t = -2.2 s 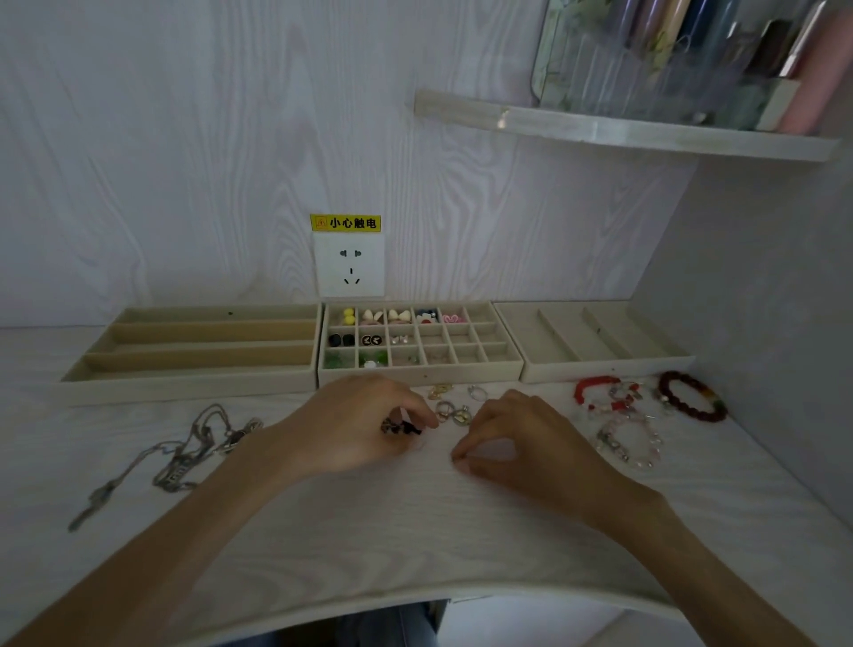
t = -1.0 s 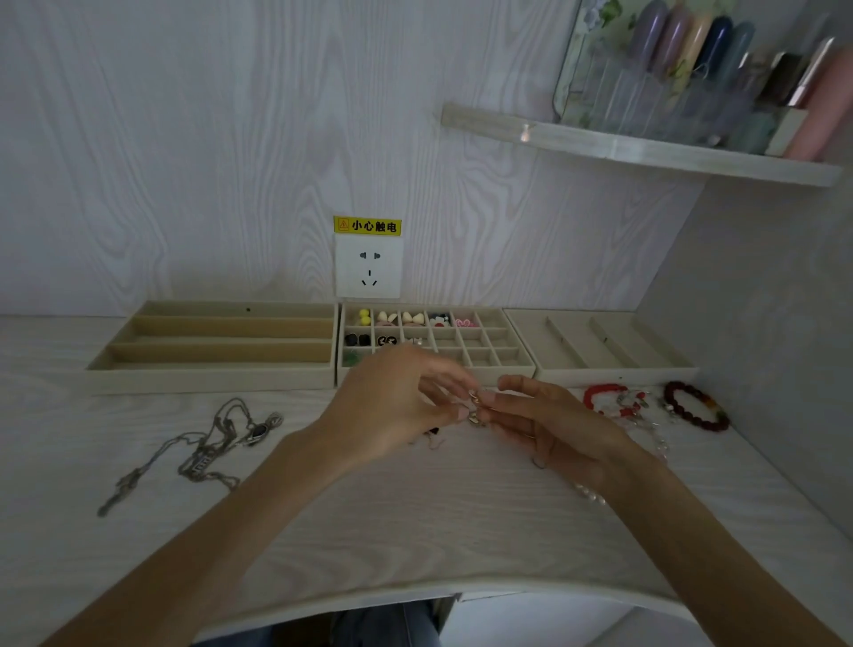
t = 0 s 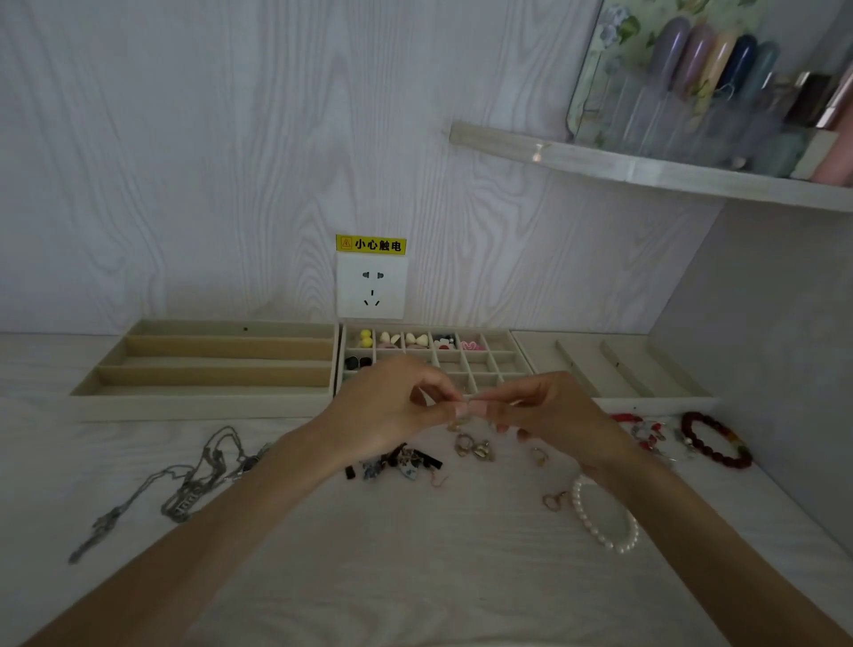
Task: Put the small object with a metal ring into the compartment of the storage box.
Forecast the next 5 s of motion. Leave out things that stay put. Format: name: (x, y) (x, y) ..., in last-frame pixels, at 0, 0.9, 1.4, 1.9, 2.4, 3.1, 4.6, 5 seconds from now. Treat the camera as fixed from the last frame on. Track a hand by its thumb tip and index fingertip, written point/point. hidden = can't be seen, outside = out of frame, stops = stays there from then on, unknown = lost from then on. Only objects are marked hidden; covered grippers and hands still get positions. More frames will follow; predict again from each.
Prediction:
small ring earring with black stone: (469, 400) (444, 354) (446, 361) stops
small ring earring with black stone: (554, 500) (554, 500) (554, 500) (554, 500) (554, 500) (528, 408) (455, 343) (451, 361)
left hand: (475, 409)/(474, 411) (411, 306)/(415, 310) (418, 307)/(423, 313) (425, 317)/(431, 324) (496, 461)/(512, 460) (535, 387)/(550, 418) (415, 304)/(422, 304) (416, 298)/(423, 301)
right hand: (469, 409)/(467, 400) (439, 352)/(443, 349) (440, 354)/(438, 353) (493, 338)/(491, 341) (565, 493)/(552, 478) (539, 408)/(527, 387) (452, 343)/(454, 342) (447, 353)/(451, 349)

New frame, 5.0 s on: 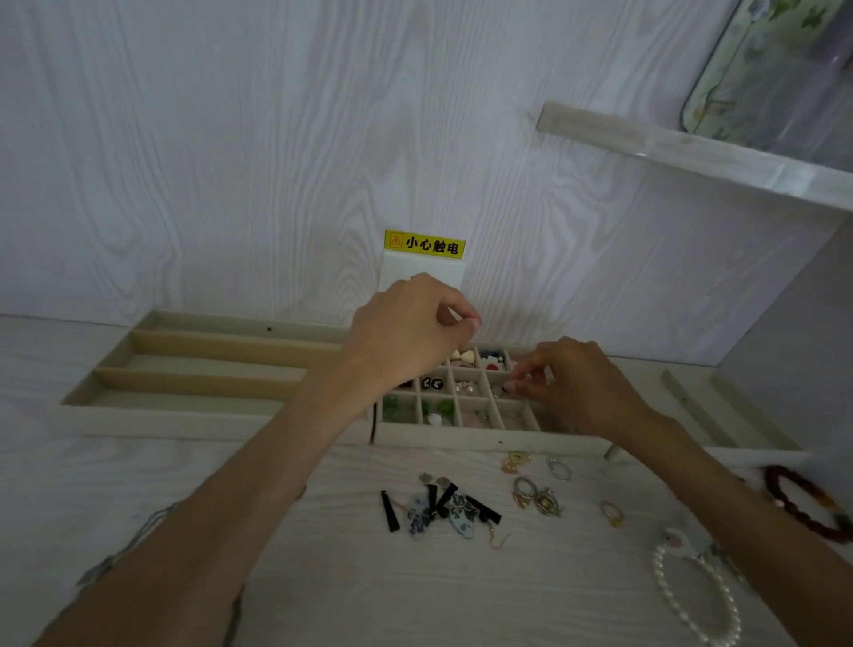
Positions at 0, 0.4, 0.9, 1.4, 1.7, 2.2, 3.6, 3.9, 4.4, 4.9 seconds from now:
left hand: (480, 315)/(486, 319) (480, 322)/(485, 325) (475, 333)/(485, 338) (501, 353)/(496, 369) (509, 361)/(497, 368) (506, 363)/(492, 367) (500, 356)/(500, 361) (504, 366)/(491, 357) (500, 377)/(492, 364) (498, 364)/(500, 357)
right hand: (501, 378)/(504, 372) (492, 373)/(492, 370) (533, 352)/(513, 353) (529, 357)/(488, 371) (527, 365)/(488, 381) (521, 368)/(491, 383) (519, 364)/(499, 368) (501, 365)/(500, 371) (513, 365)/(512, 373) (513, 369)/(528, 377)

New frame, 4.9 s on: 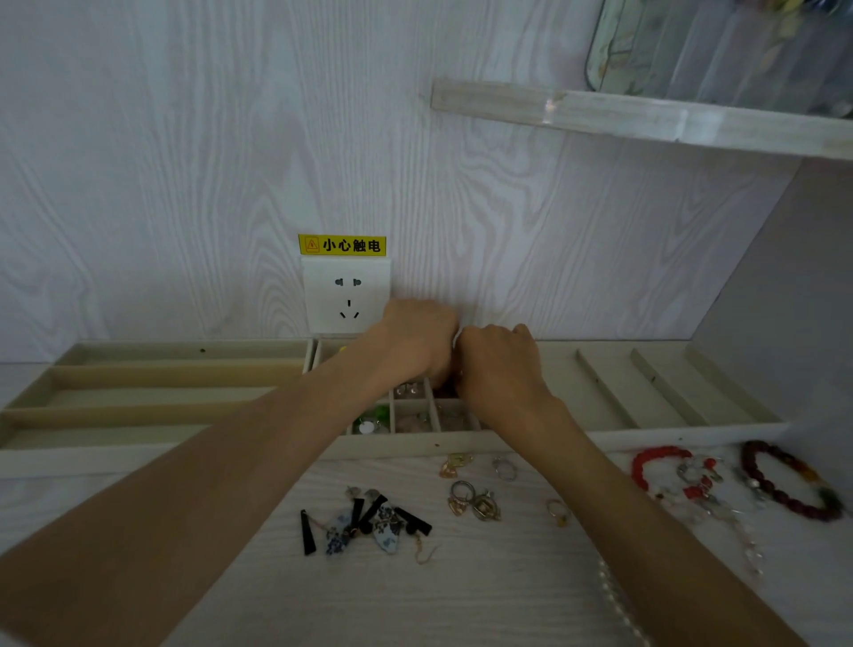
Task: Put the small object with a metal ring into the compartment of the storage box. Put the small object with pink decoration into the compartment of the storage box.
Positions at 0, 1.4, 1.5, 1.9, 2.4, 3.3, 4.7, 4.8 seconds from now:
gold square earring: (485, 507) (485, 507) (485, 507) (485, 507) (485, 507) (485, 507) (488, 491) (486, 479)
silver ring with small stone: (486, 504) (486, 504) (486, 504) (486, 504) (486, 504) (486, 504) (490, 497) (491, 482)
left hand: (442, 362)/(435, 354) (443, 372)/(434, 367) (446, 370)/(426, 368) (434, 365)/(419, 363) (454, 380)/(432, 360) (420, 375)/(443, 363) (494, 548)/(508, 468) (488, 552)/(510, 470)
right hand: (458, 365)/(467, 373) (464, 372)/(436, 383) (467, 370)/(437, 381) (459, 374)/(434, 384) (498, 338)/(457, 354) (556, 440)/(530, 429) (496, 479)/(504, 510) (498, 467)/(497, 499)

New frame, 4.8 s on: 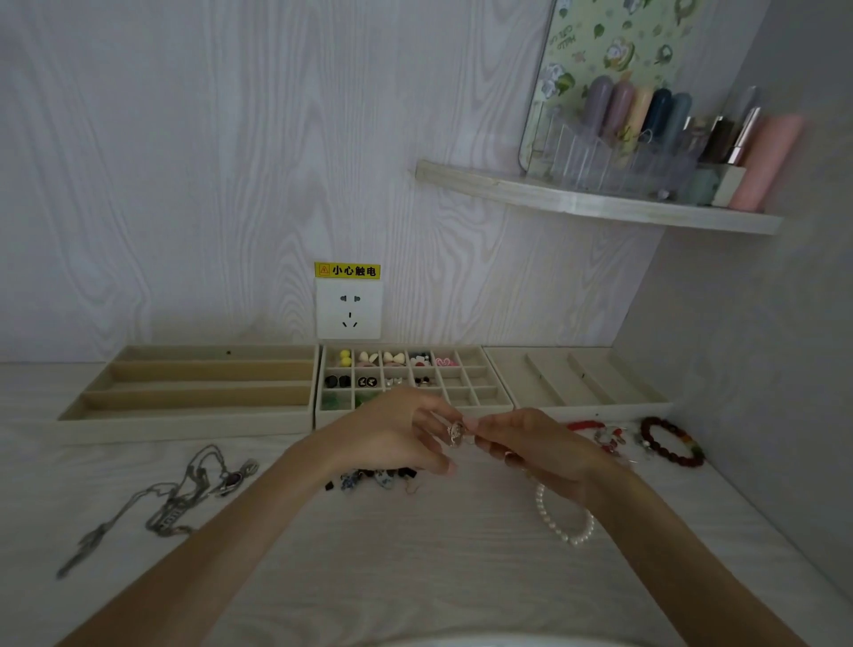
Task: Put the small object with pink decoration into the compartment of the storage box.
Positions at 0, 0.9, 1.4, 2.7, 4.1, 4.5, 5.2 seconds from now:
gold square earring: (454, 432) (448, 439) (459, 415) (452, 351) hidden hidden hidden
silver ring with small stone: (458, 435) (482, 448) (482, 466) stops
gold diamond-shaped earring: (435, 430) (435, 430) (435, 430) (435, 430) (435, 430) (435, 430) (442, 395)
left hand: (456, 473)/(471, 424) (448, 434)/(453, 434) (461, 412)/(463, 404) (432, 341)/(431, 334) (423, 346)/(429, 348) (400, 388)/(410, 391) (439, 373)/(443, 399)
right hand: (462, 421)/(462, 445) (474, 451)/(478, 428) (460, 408)/(459, 409) (450, 347)/(452, 350) (466, 364)/(466, 364) (435, 405)/(431, 401) (441, 389)/(439, 395)

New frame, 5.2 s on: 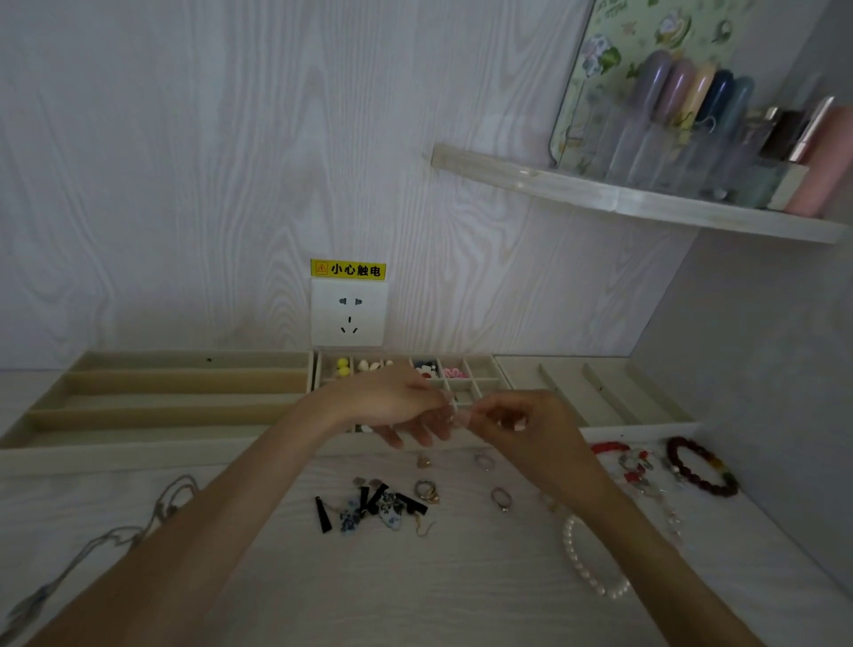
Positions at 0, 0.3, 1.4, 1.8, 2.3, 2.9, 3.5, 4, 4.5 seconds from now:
gold diamond-shaped earring: (457, 416) (480, 395) (475, 389) (469, 396) stops
left hand: (454, 391)/(457, 420) (487, 379)/(498, 399) (488, 386)/(484, 378) (478, 395)/(482, 391) (477, 391)/(479, 383) (468, 376)/(477, 386) (456, 360)/(469, 383) (463, 369)/(471, 386) (463, 373)/(463, 387)
right hand: (459, 412)/(456, 418) (486, 389)/(484, 374) (514, 392)/(506, 390) (514, 393)/(507, 391) (515, 393)/(508, 389) (517, 392)/(509, 388) (520, 376)/(500, 369) (481, 376)/(460, 378) (483, 380)/(461, 372)

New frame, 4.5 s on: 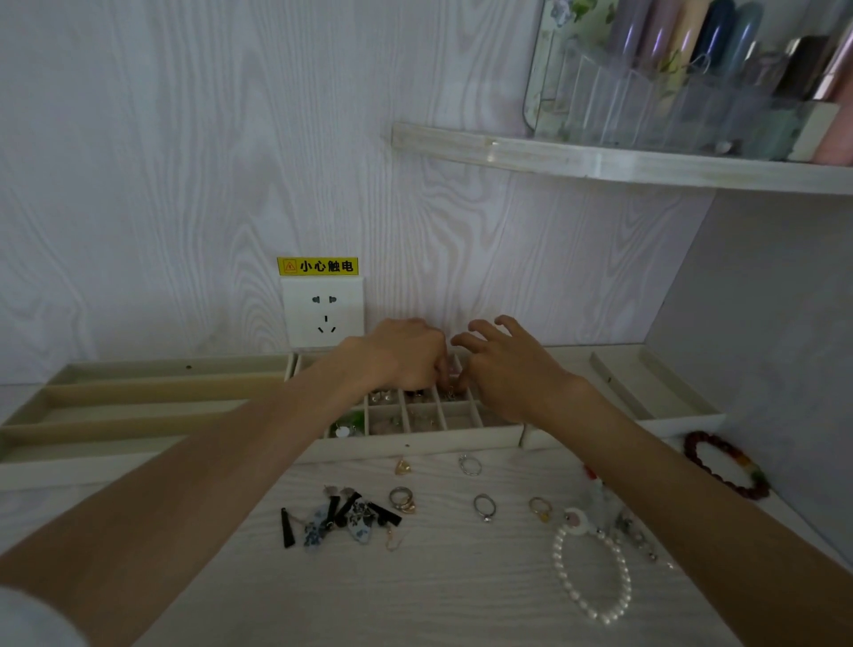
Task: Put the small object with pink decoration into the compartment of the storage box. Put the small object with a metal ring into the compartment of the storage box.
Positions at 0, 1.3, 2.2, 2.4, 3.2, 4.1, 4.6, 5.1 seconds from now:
silver band ring: (400, 498) (431, 506) (446, 484) (452, 496) (457, 519) stops
small gold earring with pink decoration: (408, 507) (400, 469) (435, 465) (423, 450) (444, 404) (468, 366) (480, 393) (481, 395)
left hand: (448, 369)/(450, 385) (382, 469)/(402, 463) (433, 474)/(436, 457) (430, 448)/(429, 441) (450, 405)/(452, 386) (472, 359)/(476, 359) (487, 390)/(492, 383) (429, 370)/(423, 371)
right hand: (470, 377)/(449, 368) (423, 500)/(415, 496) (434, 482)/(431, 458) (447, 490)/(434, 476) (445, 407)/(443, 392) (532, 376)/(520, 373) (538, 372)/(529, 370) (507, 382)/(506, 372)

